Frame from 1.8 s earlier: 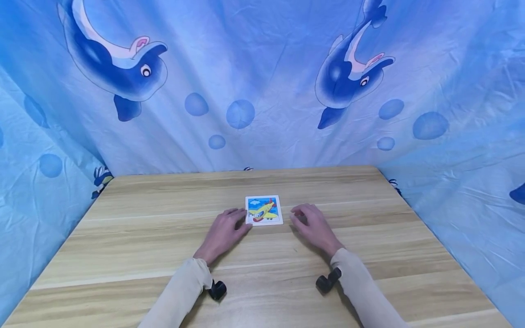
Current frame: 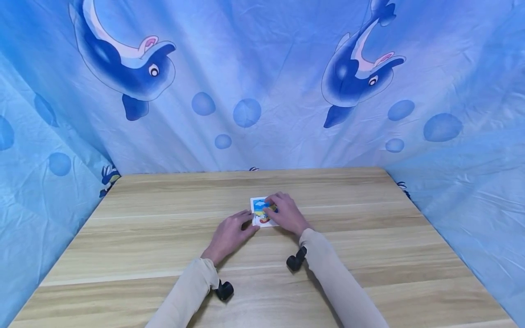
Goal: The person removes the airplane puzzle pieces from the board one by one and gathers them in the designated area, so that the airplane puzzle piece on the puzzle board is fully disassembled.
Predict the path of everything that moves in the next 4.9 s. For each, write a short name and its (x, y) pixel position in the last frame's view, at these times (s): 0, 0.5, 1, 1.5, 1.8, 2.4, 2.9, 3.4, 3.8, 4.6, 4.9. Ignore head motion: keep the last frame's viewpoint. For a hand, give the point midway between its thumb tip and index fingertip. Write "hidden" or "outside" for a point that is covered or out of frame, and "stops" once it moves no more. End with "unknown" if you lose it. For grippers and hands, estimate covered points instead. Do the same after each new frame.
blue puzzle piece with cloud: (258, 204) (258, 204) (258, 204) (258, 202) (257, 202) (257, 203) (258, 202) (264, 198) (281, 196) (304, 201) (307, 201)
right hand: (259, 208) (255, 205) (252, 204) (252, 201) (253, 200) (253, 201) (252, 201) (259, 197) (277, 195) (301, 199) (302, 200)

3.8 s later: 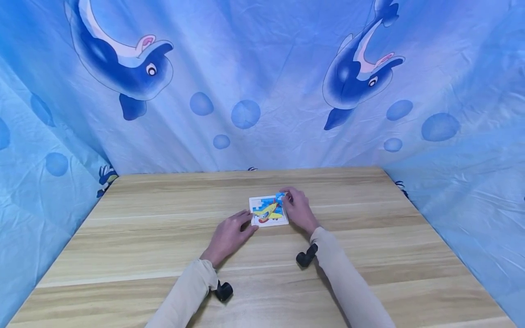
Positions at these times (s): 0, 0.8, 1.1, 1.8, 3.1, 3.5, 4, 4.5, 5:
blue puzzle piece with cloud: (280, 197) (304, 202) (306, 202) (304, 202) hidden (305, 204) stops
right hand: (277, 196) (300, 200) (302, 201) (300, 203) (276, 201) (268, 202) (263, 203) stops

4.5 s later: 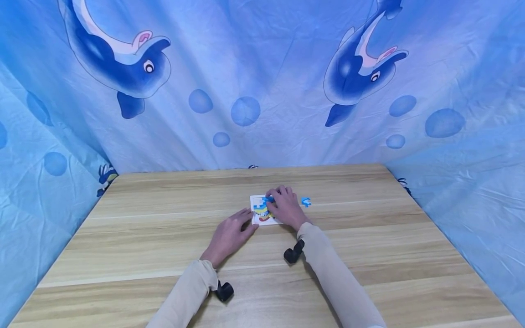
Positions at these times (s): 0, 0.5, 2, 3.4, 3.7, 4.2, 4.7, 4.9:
blue sky puzzle piece: (268, 200) (268, 200) (268, 199) (267, 199) (270, 199) (289, 196) (306, 196) (310, 197)
right hand: (261, 201) (261, 201) (260, 200) (263, 198) (266, 198) (286, 196) (304, 196) (310, 197)

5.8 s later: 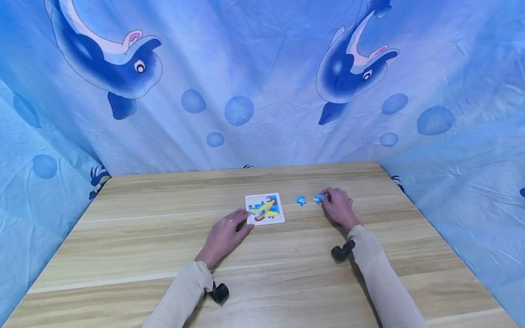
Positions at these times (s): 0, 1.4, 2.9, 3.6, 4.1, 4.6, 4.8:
puzzle piece with airplane tail: (272, 200) (272, 200) (271, 198) (273, 196) (282, 197) (297, 197) (304, 197)
right hand: (318, 197) (281, 199) (269, 196) (269, 193) (279, 194) (295, 194) (301, 194)

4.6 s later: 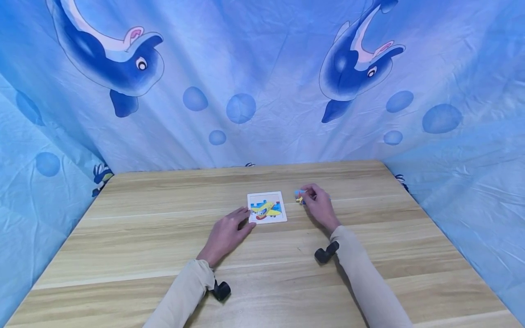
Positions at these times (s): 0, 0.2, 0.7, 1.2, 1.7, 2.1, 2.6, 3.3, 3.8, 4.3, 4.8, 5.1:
puzzle piece with airplane tail: (299, 196) (306, 196) (322, 195) (338, 196) (343, 196) stops
right hand: (297, 193) (304, 193) (322, 192) (339, 193) (342, 194) (342, 197) (330, 194) (294, 200) (277, 203) (263, 206) (255, 207) (254, 207)

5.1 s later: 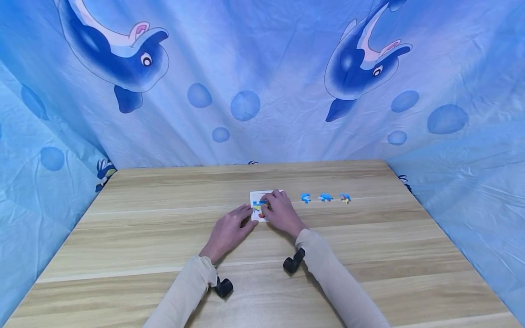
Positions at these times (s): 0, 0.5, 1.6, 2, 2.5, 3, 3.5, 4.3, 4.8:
blue and yellow wing puzzle piece: (258, 205) (258, 205) (258, 204) (258, 204) (258, 204) (258, 204) (258, 204) (288, 203) (300, 209)
right hand: (256, 205) (259, 203) (257, 203) (257, 202) (256, 203) (256, 203) (256, 203) (287, 201) (299, 206)

